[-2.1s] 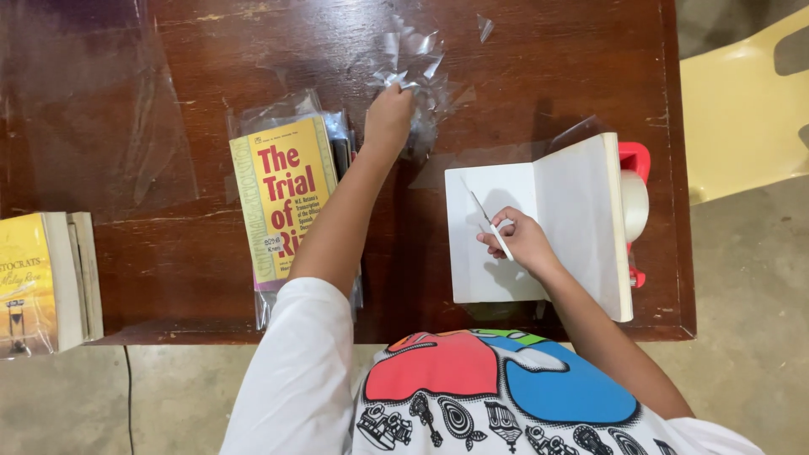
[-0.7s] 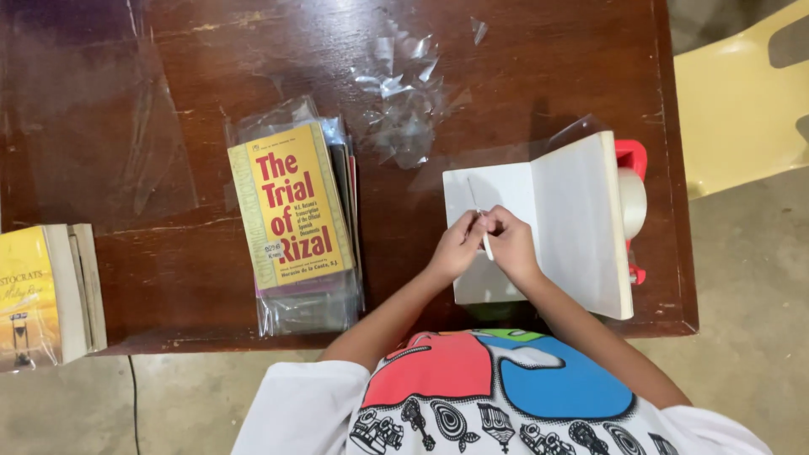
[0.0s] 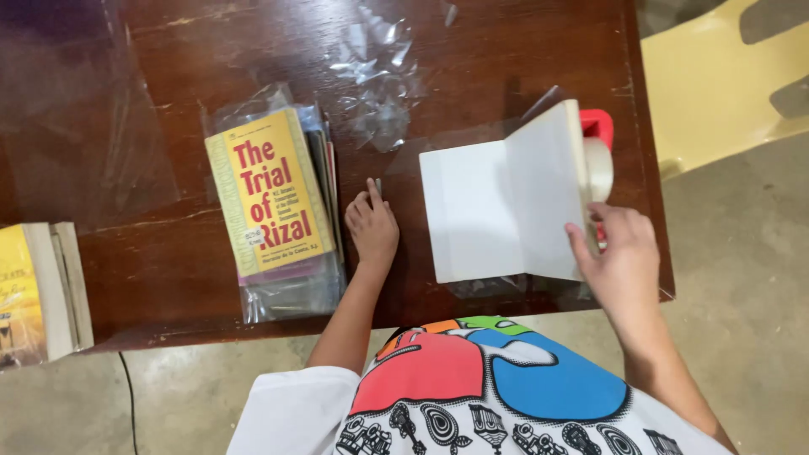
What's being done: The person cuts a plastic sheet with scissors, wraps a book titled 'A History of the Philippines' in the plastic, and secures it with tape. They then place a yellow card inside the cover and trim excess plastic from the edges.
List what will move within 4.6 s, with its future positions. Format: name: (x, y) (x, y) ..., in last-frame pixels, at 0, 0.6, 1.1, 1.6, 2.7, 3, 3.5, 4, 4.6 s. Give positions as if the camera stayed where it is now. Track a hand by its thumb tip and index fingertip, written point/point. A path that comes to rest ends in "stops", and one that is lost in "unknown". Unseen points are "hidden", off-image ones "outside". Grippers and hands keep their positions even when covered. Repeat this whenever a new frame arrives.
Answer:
white-handled scissors: (378, 188) (389, 213) stops
paperback book in clear plastic wrap: (516, 202) (474, 200) (487, 192) (501, 187) (530, 203) (533, 213) stops
strip of clear tape: hidden hidden (583, 223) (592, 250) hidden hidden hidden hidden hidden
left hand: (383, 201)/(370, 180) (517, 224)/(491, 172) (539, 209)/(509, 160) (559, 210)/(529, 158) (486, 203)/(491, 185) (457, 187)/(454, 169) (460, 187)/(454, 168) (458, 182)/(452, 167) (455, 179)/(455, 159)
right hand: (568, 228)/(590, 207) (596, 224)/(599, 218) (587, 224)/(590, 220) (588, 256)/(589, 254) (487, 135)/(474, 107) (491, 152)/(483, 126) (482, 161)/(470, 128) (485, 161)/(477, 139) (478, 178)/(474, 157)

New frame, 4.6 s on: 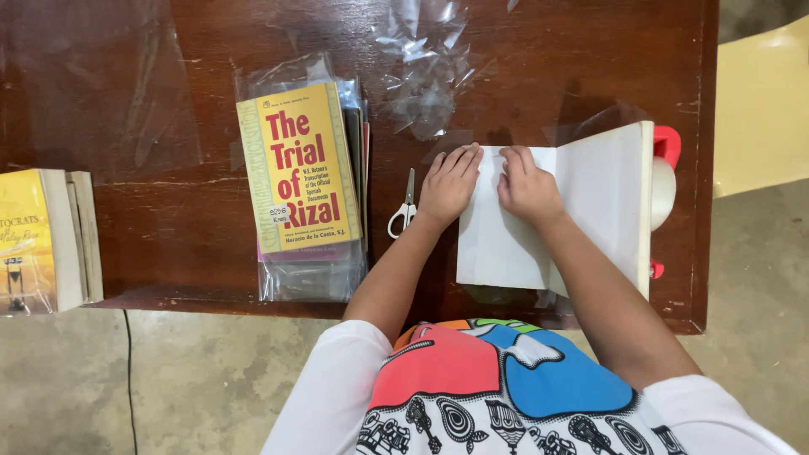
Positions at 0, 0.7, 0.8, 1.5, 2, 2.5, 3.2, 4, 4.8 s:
paperback book in clear plastic wrap: (556, 212) (554, 211) (554, 211) (553, 208) (549, 207) (541, 197) (552, 195) (534, 196) (547, 202)
strip of clear tape: hidden hidden hidden hidden hidden hidden hidden (611, 233) (596, 274)
left hand: (478, 169)/(481, 148) (476, 167)/(476, 141) (475, 167)/(484, 143) (474, 167)/(481, 146) (487, 175)/(488, 146) (494, 191)/(498, 152) (614, 230)/(605, 174) (563, 230)/(546, 166) (626, 217)/(582, 171)
right hand: (503, 171)/(502, 148) (494, 160)/(495, 163) (494, 162)/(495, 164) (485, 162)/(514, 170) (502, 177)/(516, 160) (512, 217)/(516, 192) (568, 290)/(579, 260) (619, 229)/(619, 232) (613, 268)/(610, 267)

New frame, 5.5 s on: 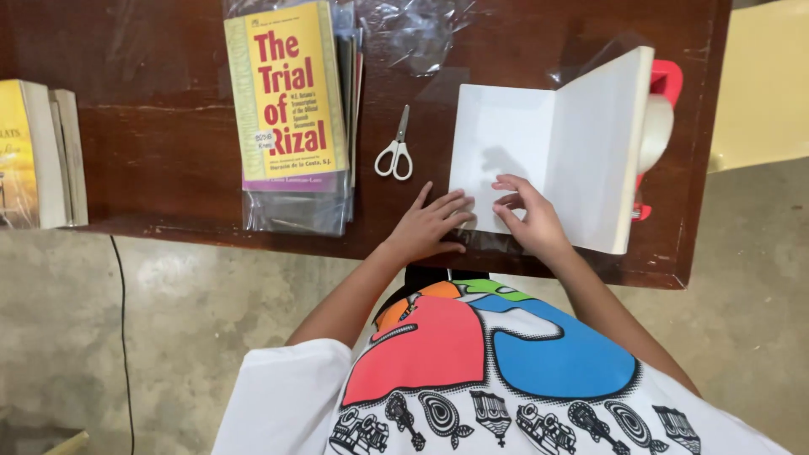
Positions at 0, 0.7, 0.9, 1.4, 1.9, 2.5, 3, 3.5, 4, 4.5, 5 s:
paperback book in clear plastic wrap: (551, 157) (561, 155) (562, 156) (564, 154) (563, 151) (558, 146) (560, 145) stops
strip of clear tape: (498, 185) (492, 190) (498, 183) (522, 182) (531, 170) (476, 214) stops
left hand: (462, 252)/(469, 216) (470, 245)/(473, 211) (475, 237)/(473, 218) (480, 221)/(468, 220) (506, 264)/(512, 237) (516, 270)/(506, 226) (517, 268)/(509, 225) stops
right hand: (497, 210)/(500, 177) (492, 255)/(490, 195) (493, 240)/(498, 186) (528, 227)/(526, 189) (525, 222)/(534, 177) (482, 209)/(486, 218) (476, 208)/(483, 219) (477, 204)/(492, 211) (474, 209)/(487, 207) (474, 209)/(490, 198) (477, 209)/(497, 195)

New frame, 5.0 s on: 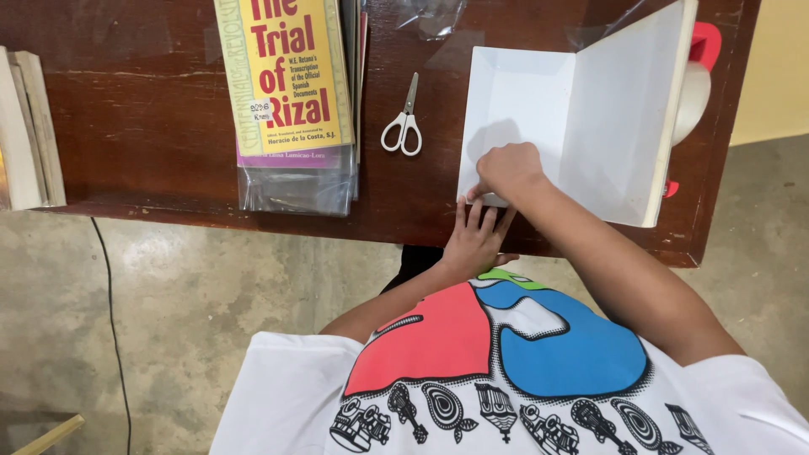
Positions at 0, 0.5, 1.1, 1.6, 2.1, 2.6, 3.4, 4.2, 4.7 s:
white-handled scissors: (406, 118) (406, 118) (406, 118) (406, 118) (406, 118) (406, 118) (406, 118) (406, 118) (416, 142)
paperback book in clear plastic wrap: (569, 121) (571, 122) (569, 126) (564, 132) (548, 116) (545, 114) (595, 152) (572, 151) (579, 175)
left hand: (521, 252)/(514, 204) (519, 254)/(517, 204) (516, 252)/(508, 196) (479, 181)/(456, 145) (591, 142)/(541, 108) (557, 100)/(558, 104) (575, 132)/(564, 96) (592, 239)/(615, 198) (517, 273)/(507, 261)
right hand: (479, 193)/(499, 178) (491, 180)/(511, 160) (504, 168)/(524, 159) (627, 172)/(667, 187) (530, 211)/(549, 191) (553, 177)/(579, 161) (597, 181)/(614, 199) (485, 138)/(497, 139) (412, 164)/(413, 166)

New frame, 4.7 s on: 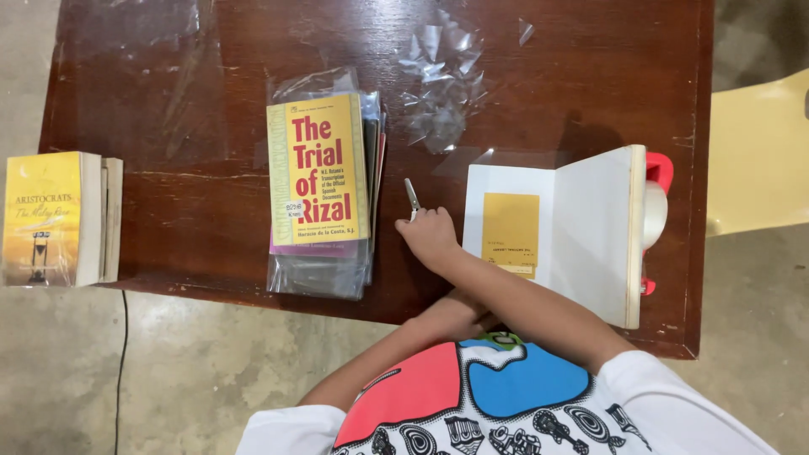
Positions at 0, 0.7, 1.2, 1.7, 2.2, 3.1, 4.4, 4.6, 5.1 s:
white-handled scissors: (415, 206) (537, 183) (530, 179) (522, 180) (511, 180) (492, 188) (515, 284) (513, 280) (503, 279)
paperback book in clear plastic wrap: (556, 238) (561, 248) (561, 253) (557, 253) (556, 252) (562, 241) (551, 215) stops
left hand: (505, 325)/(497, 314) (481, 186)/(509, 171) (485, 185)/(486, 184) (484, 184)/(485, 186) (484, 185)/(483, 186) (484, 171)/(485, 174) (471, 288)/(472, 274) (474, 286)/(471, 284) (474, 289)/(470, 292)
right hand: (411, 224)/(412, 226) (531, 207)/(542, 194) (523, 206)/(531, 195) (521, 206)/(524, 197) (511, 208)/(512, 197) (511, 196)/(507, 188) (521, 299)/(532, 299) (521, 296)/(531, 294) (514, 295)/(519, 291)

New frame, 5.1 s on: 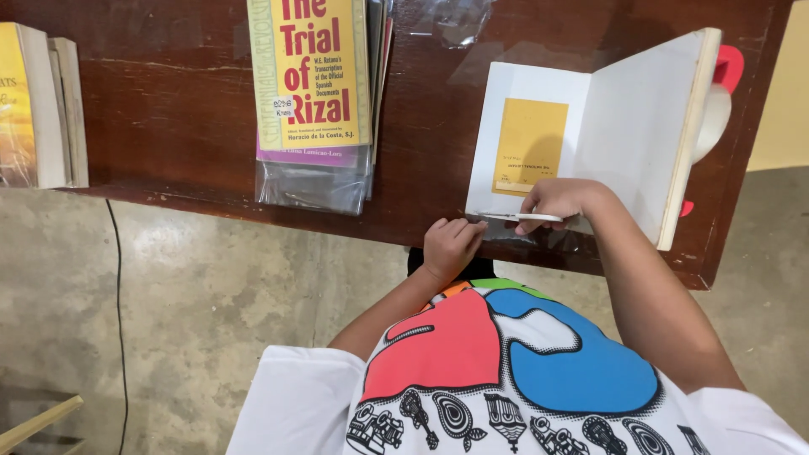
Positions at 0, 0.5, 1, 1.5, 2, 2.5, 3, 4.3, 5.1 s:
white-handled scissors: (518, 216) (516, 219) (513, 219) (532, 215) (453, 191) (435, 179) (436, 161) stops
paperback book in clear plastic wrap: (584, 139) (584, 143) (590, 143) (611, 168) (611, 168) (611, 168) (611, 168) (615, 153) (602, 146)
strip of clear tape: hidden hidden hidden hidden hidden hidden hidden (652, 218) (618, 251)
clear plastic offcut: hidden hidden hidden (462, 215) (451, 72) outside hidden hidden hidden
left hand: (483, 226)/(479, 230) (485, 227)/(482, 229) (487, 231)/(486, 231) (460, 215)/(458, 216) (440, 64)/(447, 60) (469, 19)/(465, 18) outside (613, 188)/(599, 114) (636, 183)/(615, 109)
right hand: (526, 234)/(531, 230) (519, 239)/(524, 232) (517, 239)/(518, 231) (536, 216)/(530, 214) (466, 204)/(453, 178) (440, 183)/(438, 181) (632, 220)/(647, 193) (662, 219)/(664, 222) (647, 241)/(645, 243)

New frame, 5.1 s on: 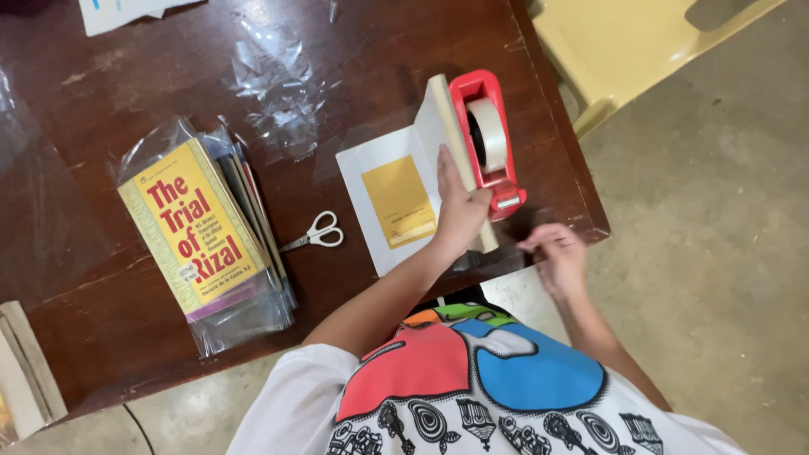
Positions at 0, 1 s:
paperback book in clear plastic wrap: (422, 183) (448, 204)
left hand: (484, 193)/(442, 145) (382, 194)/(372, 173)
right hand: (538, 229)/(537, 232) (403, 154)/(388, 127)

